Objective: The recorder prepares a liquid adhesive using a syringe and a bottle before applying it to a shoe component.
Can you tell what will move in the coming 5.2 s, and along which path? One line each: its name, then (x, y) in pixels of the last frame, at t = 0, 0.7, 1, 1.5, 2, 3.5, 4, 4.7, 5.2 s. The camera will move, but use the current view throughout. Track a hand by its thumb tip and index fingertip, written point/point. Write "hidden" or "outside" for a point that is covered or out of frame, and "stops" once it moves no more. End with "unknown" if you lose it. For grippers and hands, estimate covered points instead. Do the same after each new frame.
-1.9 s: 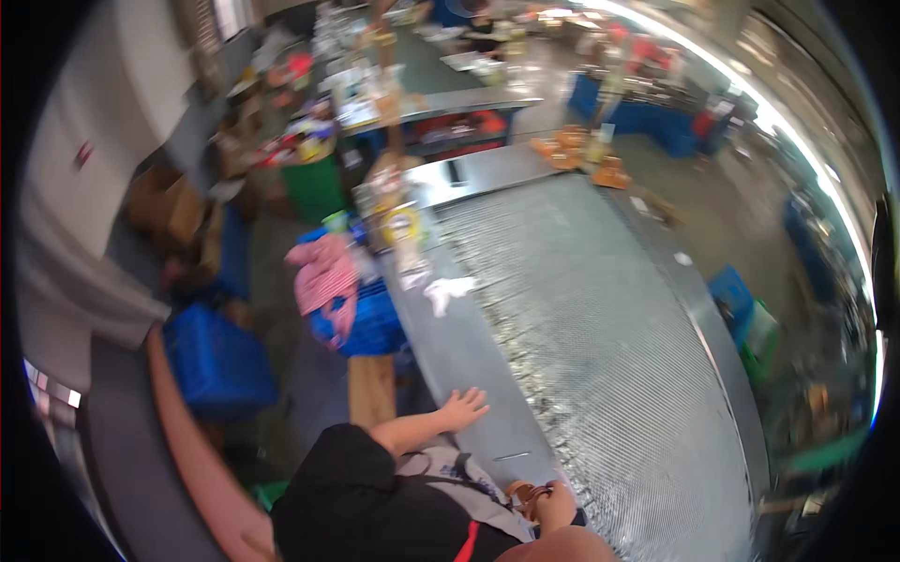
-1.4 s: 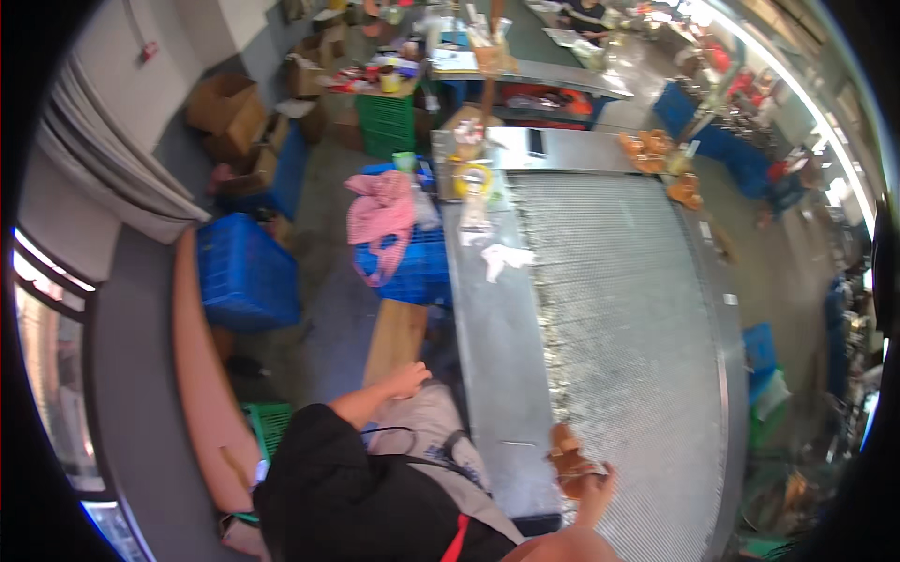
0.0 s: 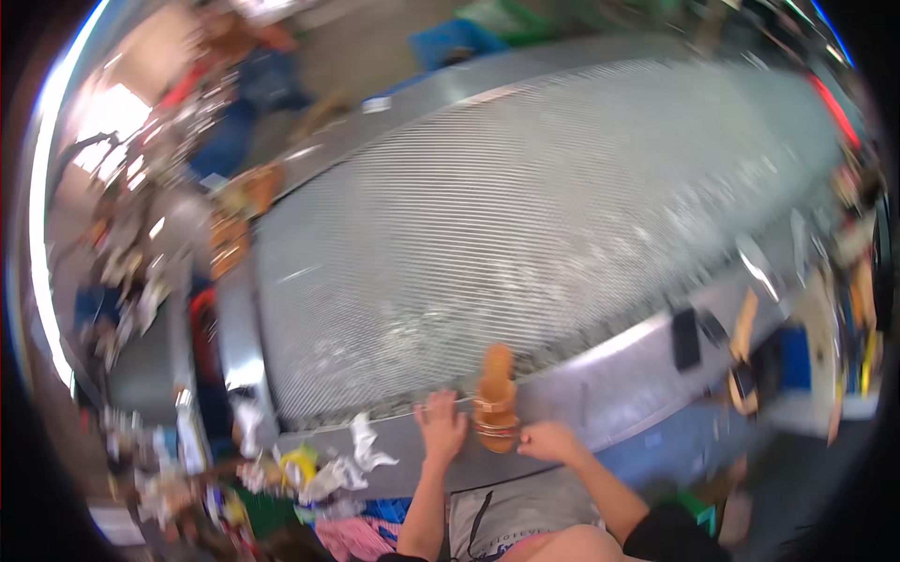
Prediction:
tan sandal with striped strap: (495, 400) (495, 400) (495, 400) (495, 400) (495, 400) (477, 370) (470, 350) (439, 420) (480, 420)
left hand: (463, 417)/(454, 396) (453, 410)/(442, 395) (453, 403)/(441, 390) (449, 410)/(443, 400) (506, 480)/(509, 477) (437, 342)/(447, 339) (437, 343)/(453, 326) (489, 350)/(488, 335) (490, 355)/(486, 335)
right hand: (521, 436)/(527, 431) (520, 372)/(523, 355) (518, 365)/(525, 355) (520, 450)/(524, 444) (532, 480)/(537, 473) (482, 362)/(482, 336) (479, 399)/(481, 346) (440, 393)/(434, 383) (488, 395)/(469, 374)

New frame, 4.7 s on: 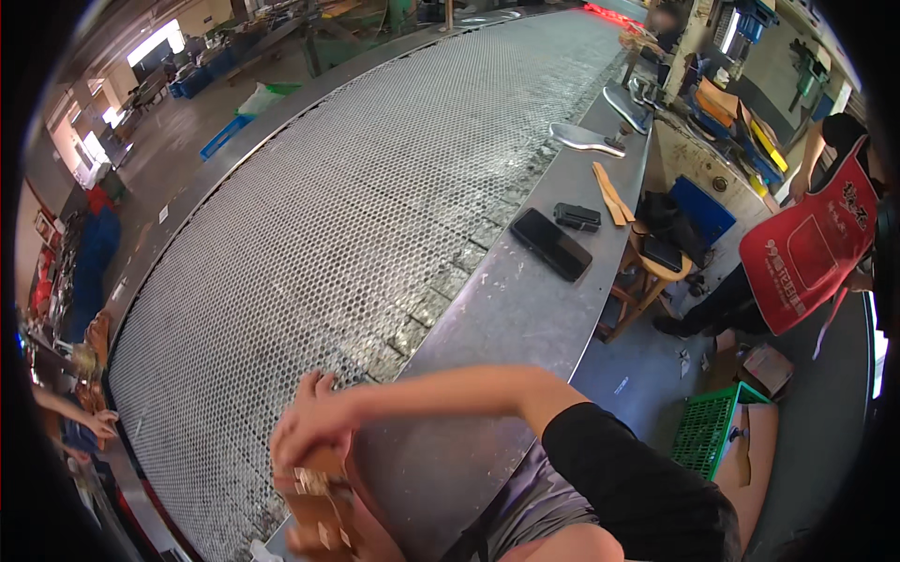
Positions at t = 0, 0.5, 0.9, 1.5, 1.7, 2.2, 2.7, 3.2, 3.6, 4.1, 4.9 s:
tan sandal with striped strap: (318, 499) (362, 477) (399, 143) (343, 439) (333, 467) (392, 472) (602, 506) (432, 547) (381, 187) hidden hidden
left hand: (345, 396)/(332, 378) (348, 400)/(330, 378) (343, 388)/(333, 380) (331, 391)/(330, 379) (275, 403)/(300, 378) (301, 440)/(297, 414) (526, 473)/(544, 457) outside/(378, 561) outside/(368, 551) (379, 561)/(360, 550) (349, 391)/(333, 379)
right hand: (291, 462)/(288, 455) (342, 440)/(314, 426) (421, 160)/(418, 162) (323, 367)/(309, 371) (325, 382)/(306, 387) (482, 498)/(476, 459) (635, 526)/(614, 494) (481, 513)/(458, 506) (407, 233)/(397, 229) (401, 195)/(417, 176) (388, 305)/(383, 276)

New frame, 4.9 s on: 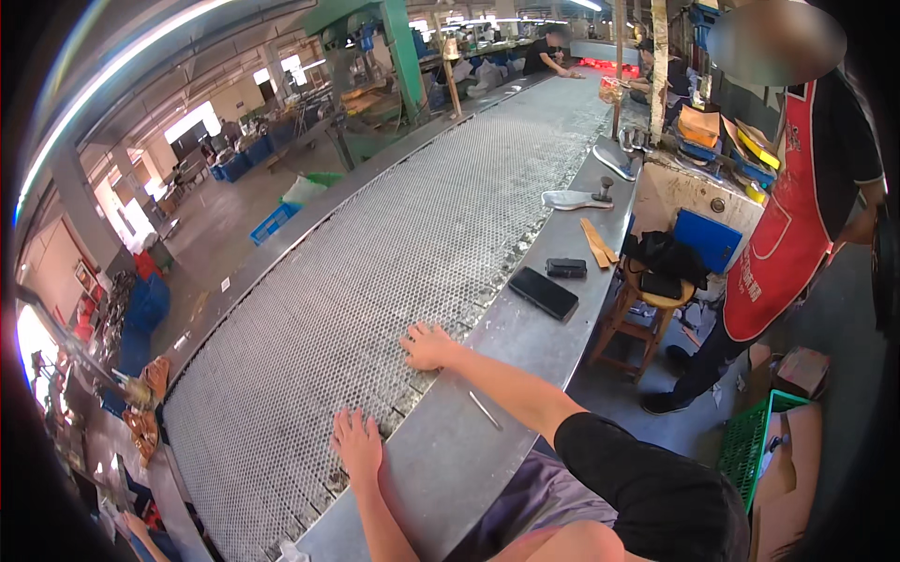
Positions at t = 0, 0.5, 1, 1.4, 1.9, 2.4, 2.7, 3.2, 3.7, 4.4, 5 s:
left hand: (373, 427)/(361, 419) (366, 429)/(350, 424) (375, 428)/(355, 427) (369, 423)/(347, 425) (376, 420)/(354, 414) (381, 423)/(359, 420) (376, 426)/(353, 421) (362, 444)/(339, 443) (361, 441)/(338, 442) (366, 434)/(341, 430) (369, 429)/(345, 426)
right hand: (405, 362)/(401, 340) (392, 368)/(391, 351) (402, 363)/(396, 347) (397, 359)/(390, 346) (401, 356)/(393, 343) (405, 363)/(398, 352) (397, 365)/(390, 357) (389, 386)/(384, 380) (389, 382)/(388, 383) (396, 381)/(388, 381) (494, 356)/(491, 338)

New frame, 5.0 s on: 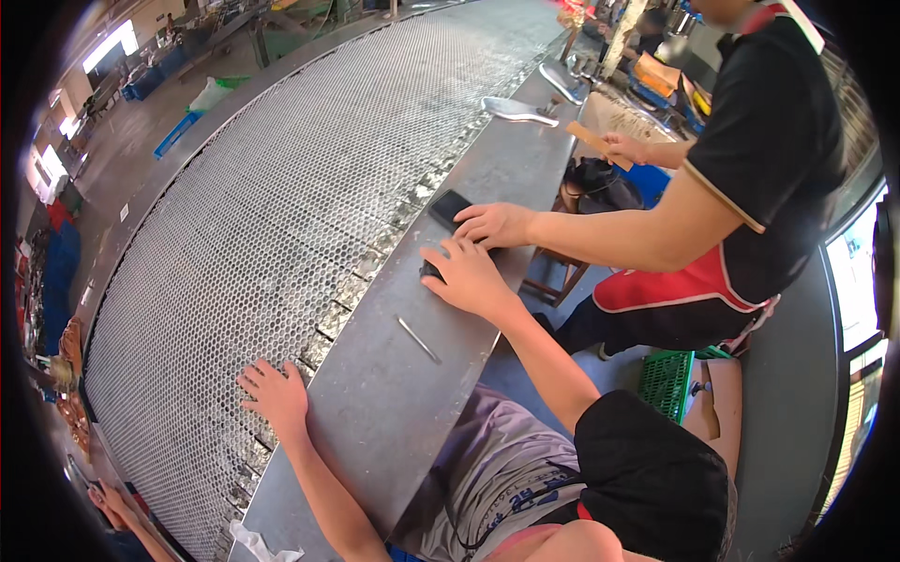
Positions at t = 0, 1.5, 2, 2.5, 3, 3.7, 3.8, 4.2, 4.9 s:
left hand: (286, 369)/(260, 367) (295, 350)/(268, 348) (297, 351)/(270, 350) (399, 493)/(391, 486) (601, 532)/(605, 520) (549, 557)/(544, 545) (545, 546)/(540, 536) (580, 441)/(588, 431) (627, 439)/(636, 433)
right hand: (425, 279)/(421, 257) (296, 319)/(294, 302) (290, 327)/(282, 311) (292, 322)/(280, 306) (289, 307)/(274, 297) (453, 555)/(431, 554) outside/(465, 560) outside outside

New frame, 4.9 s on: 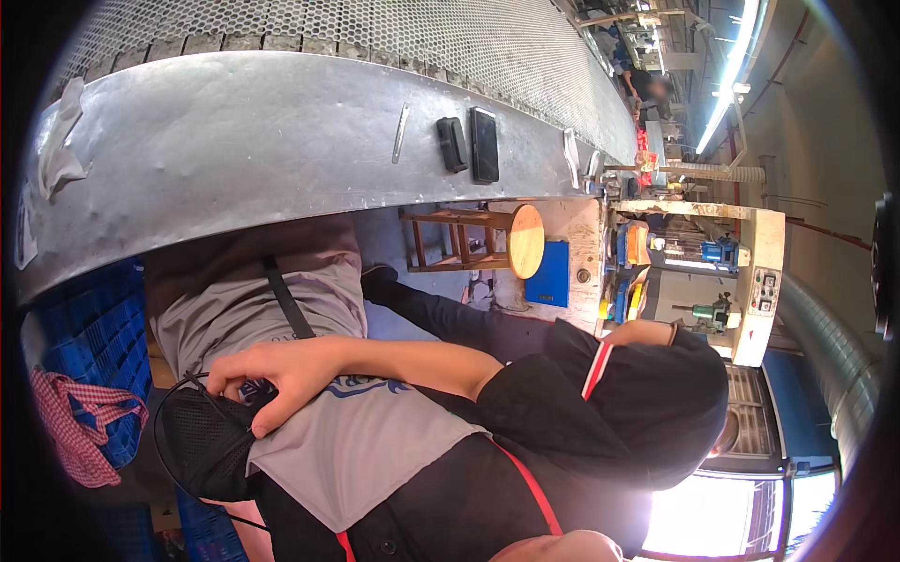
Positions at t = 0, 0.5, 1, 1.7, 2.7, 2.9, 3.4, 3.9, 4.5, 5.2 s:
left hand: (390, 408)/(400, 410) (296, 329)/(301, 337) (255, 437)/(262, 432) unknown
right hand: (265, 439)/(220, 397) (222, 461)/(199, 445) (228, 458)/(212, 447) (204, 199)/(201, 207) (207, 201)/(202, 208) (207, 198)/(202, 205) (206, 197)/(202, 205) (209, 193)/(203, 201) (197, 206)/(192, 210) (165, 429)/(155, 424)

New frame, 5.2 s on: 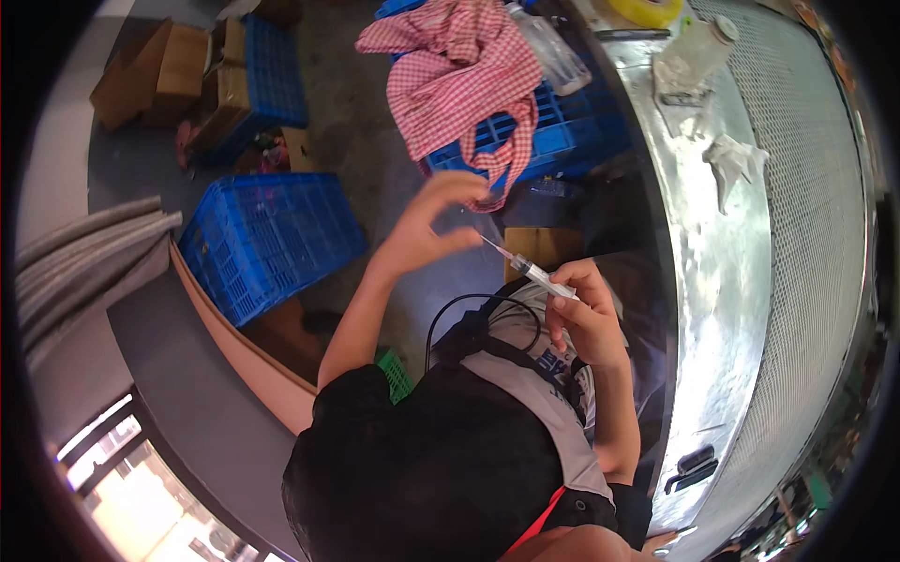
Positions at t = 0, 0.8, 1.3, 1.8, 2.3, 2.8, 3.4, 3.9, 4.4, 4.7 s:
plastic syringe with needle: (539, 275) (483, 274) (488, 273) (469, 212) (670, 339) (642, 342) (641, 368) (643, 365) (647, 366) (649, 361)
clear plastic bottle: (553, 53) (553, 53) (553, 53) (553, 53) (553, 53) (553, 53) (553, 53) (529, 49) (559, 64) (564, 70)
left hand: (471, 223)/(472, 197) (442, 323)/(445, 337) (432, 303)/(436, 318) (410, 294)/(411, 303) (582, 104)/(587, 109) (623, 101)/(622, 87) (605, 26)/(576, 2) (479, 10)/outside (518, 28)/(532, 14) (533, 43)/(546, 25)
right hand: (558, 298)/(556, 281) (507, 280)/(508, 284) (515, 276)/(516, 280) (476, 226)/(468, 215) (682, 344)/(681, 330) (650, 355)/(647, 340) (647, 376)/(647, 362) (648, 375)/(650, 360) (654, 376)/(655, 360) (657, 370)/(658, 355)

